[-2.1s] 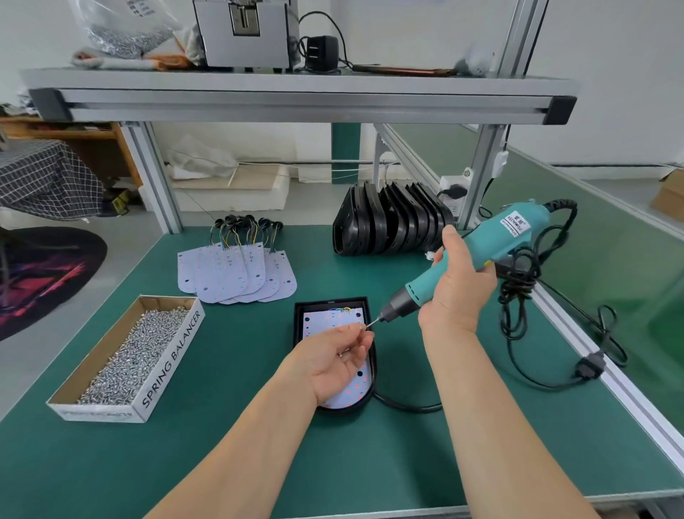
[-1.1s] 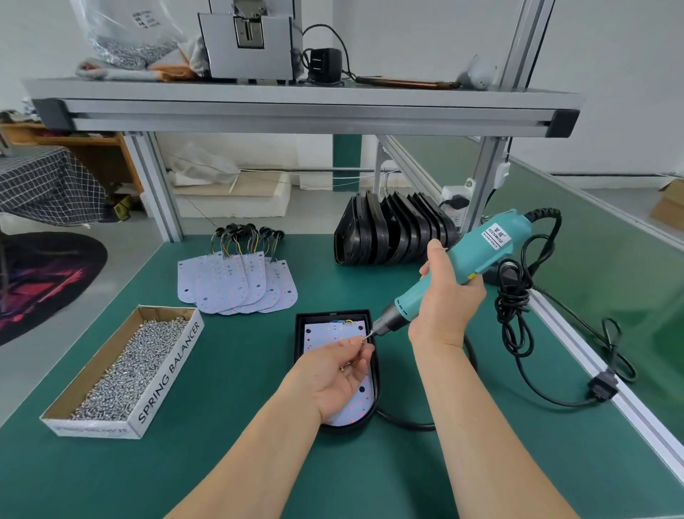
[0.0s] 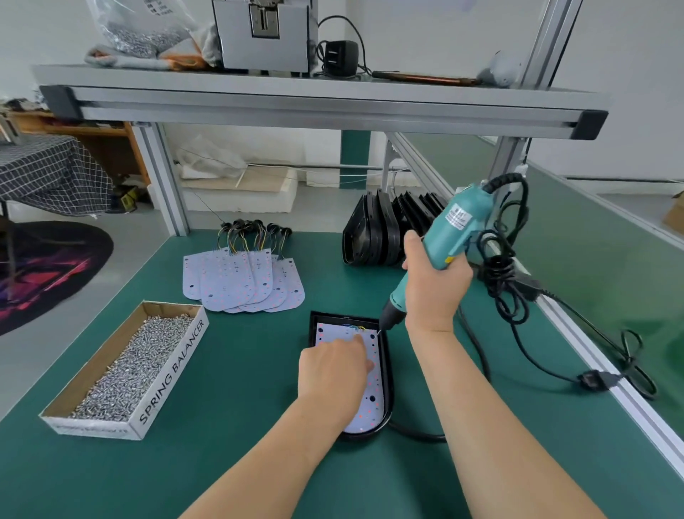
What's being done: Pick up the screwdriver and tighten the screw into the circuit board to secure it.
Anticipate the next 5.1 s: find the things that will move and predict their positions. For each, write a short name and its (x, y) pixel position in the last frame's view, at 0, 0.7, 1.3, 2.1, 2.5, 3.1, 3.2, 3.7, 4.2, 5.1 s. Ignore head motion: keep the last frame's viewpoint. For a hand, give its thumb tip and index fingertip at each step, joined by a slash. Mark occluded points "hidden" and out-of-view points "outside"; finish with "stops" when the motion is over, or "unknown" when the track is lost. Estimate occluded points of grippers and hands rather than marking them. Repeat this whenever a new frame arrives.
teal electric screwdriver: (438, 248) (423, 254) (414, 251) (413, 254) (475, 250) (480, 310) (476, 312) (473, 313) (482, 318) (467, 290)
black casing with fitted circuit board and cable: (351, 375) (352, 374) (351, 373) (351, 374) (343, 372) stops
left hand: (367, 348)/(355, 344) (369, 348)/(356, 342) (368, 347)/(355, 343) (367, 347)/(354, 341) (371, 349)/(355, 350) (340, 381)/(350, 378) (340, 379)/(348, 381) (337, 388)/(345, 381) (341, 373)/(350, 373) (310, 352)/(270, 374)
right hand: (410, 233)/(420, 254) (397, 241)/(406, 264) (388, 242)/(403, 269) (384, 248)/(397, 271) (446, 224)/(453, 244) (453, 274)/(456, 299) (448, 276)/(452, 302) (449, 274)/(452, 296) (461, 280)/(460, 298) (434, 260)/(443, 284)

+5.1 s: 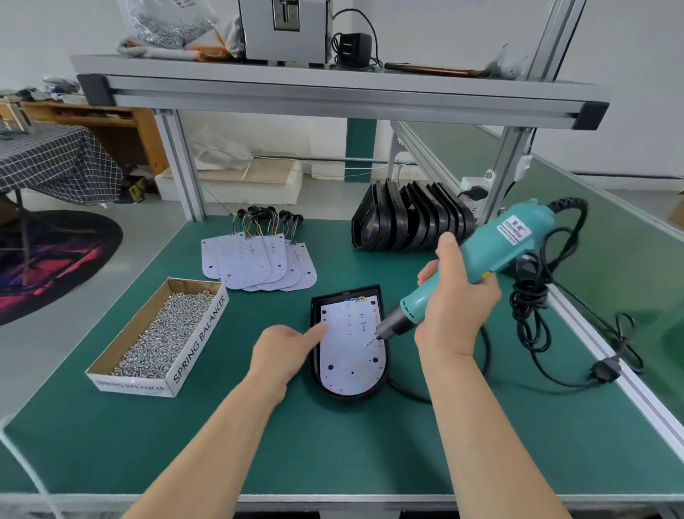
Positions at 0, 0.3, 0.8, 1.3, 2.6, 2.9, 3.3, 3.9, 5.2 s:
teal electric screwdriver: (472, 263) (430, 265) (423, 271) (419, 274) (493, 301) (491, 294) (487, 293) (483, 296) (406, 241)
black casing with fitted circuit board and cable: (351, 342) (366, 343) (366, 343) (366, 343) (371, 365) (371, 365) (371, 365) (371, 365) (380, 373)
left hand: (325, 324)/(289, 342) (354, 339)/(324, 342) (355, 341)/(338, 340) (355, 340)/(340, 338) (349, 375)/(368, 375) (352, 370)/(370, 370) (357, 365)/(367, 360) (361, 343)/(368, 330) (369, 351)/(363, 351)
right hand: (443, 236)/(450, 258) (397, 251)/(403, 278) (395, 257)/(404, 284) (389, 262)/(398, 290) (461, 269)/(466, 287) (458, 269)/(461, 283) (455, 268)/(460, 281) (466, 267)/(468, 283) (380, 230)/(387, 250)

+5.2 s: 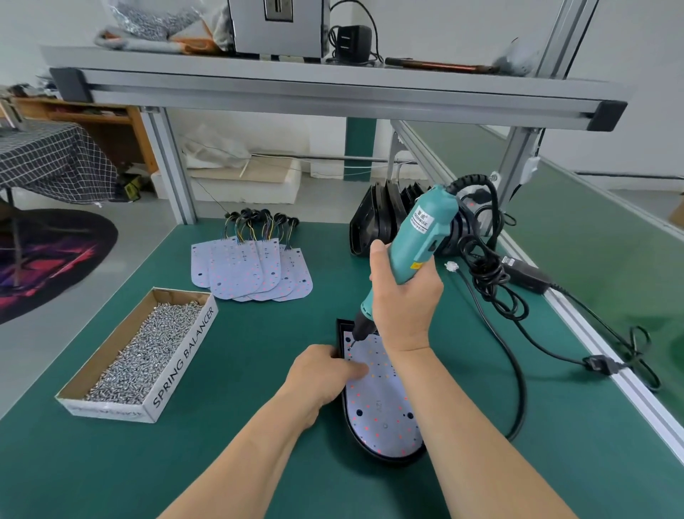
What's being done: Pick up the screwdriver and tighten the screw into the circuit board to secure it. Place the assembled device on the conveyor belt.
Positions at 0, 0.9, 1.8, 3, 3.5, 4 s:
teal electric screwdriver: (408, 255) (394, 252) (541, 300) (509, 309) stops
black casing with fitted circuit board and cable: (379, 394) (378, 393) (375, 378) (381, 368) (558, 300) hidden
left hand: (367, 371)/(361, 369) (368, 371)/(362, 368) (356, 365)/(352, 364) (356, 321)/(351, 353) (339, 350)/(353, 364) unknown
right hand: (380, 241)/(387, 262) (364, 246)/(380, 269) (521, 305)/(552, 299) (394, 357)/(394, 348) (580, 307)/(580, 292) unknown

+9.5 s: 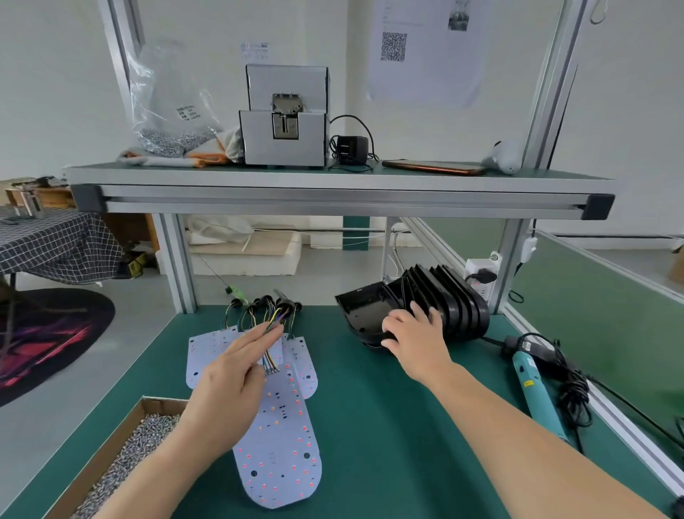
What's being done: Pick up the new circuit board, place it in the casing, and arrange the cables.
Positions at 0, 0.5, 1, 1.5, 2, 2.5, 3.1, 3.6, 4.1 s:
white circuit board with black cable: (276, 433) (257, 411) (330, 402) (389, 272) (275, 476) (293, 448) (323, 452) (359, 473) (366, 444)
black plastic casing: (370, 314) (351, 354) (386, 455) (392, 461) (392, 461) (392, 461) (392, 461) (409, 459) (421, 439)
left hand: (254, 364)/(284, 327) (231, 337)/(263, 290) (313, 316)/(373, 259) (304, 158)/outside (259, 367)/(262, 330) (290, 372)/(288, 350) (329, 434)/(320, 423) (357, 428)/(363, 431) (360, 388)/(369, 386)
right hand: (384, 334)/(385, 329) (372, 401)/(381, 396) outside/(413, 504) (404, 357)/(393, 369) (448, 296)/(416, 267) (428, 323)/(405, 295) (408, 324)/(408, 298) (407, 320)/(393, 317) (415, 332)/(399, 335)

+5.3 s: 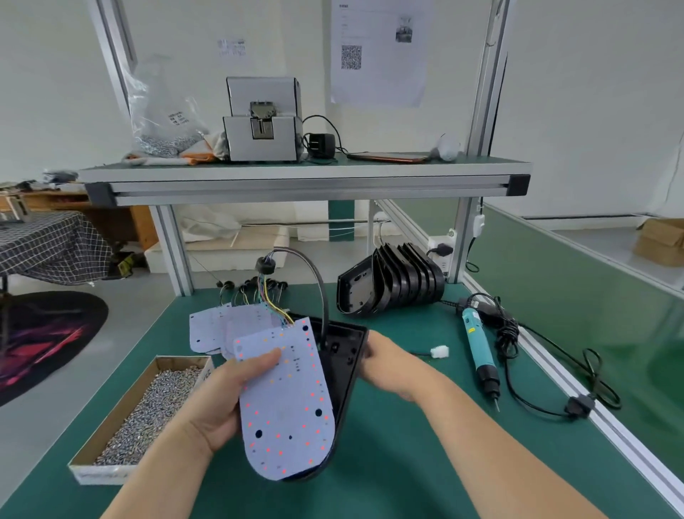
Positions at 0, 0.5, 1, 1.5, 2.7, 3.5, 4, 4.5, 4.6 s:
white circuit board with black cable: (283, 398) (257, 399) (274, 410) (273, 399) (309, 417) (306, 408) (313, 397) (351, 393) (350, 389)
black plastic casing: (331, 385) (316, 378) (333, 391) (326, 378) (365, 384) (361, 386) (357, 373) (330, 390) (331, 389)
left hand: (274, 356)/(287, 351) (250, 352)/(273, 351) (274, 358)/(292, 355) (278, 357)/(287, 348) (333, 381)/(331, 355) (320, 370)/(328, 363) (323, 355)/(330, 361) (328, 342)/(345, 350) (324, 340)/(344, 344)
right hand: (335, 364)/(316, 339) (379, 371)/(352, 366) (316, 314)/(317, 317) (329, 323)/(319, 317) (345, 328)/(354, 324) (355, 300)/(331, 335) (402, 301)/(403, 318) (367, 347)/(363, 356) (368, 343)/(365, 349)

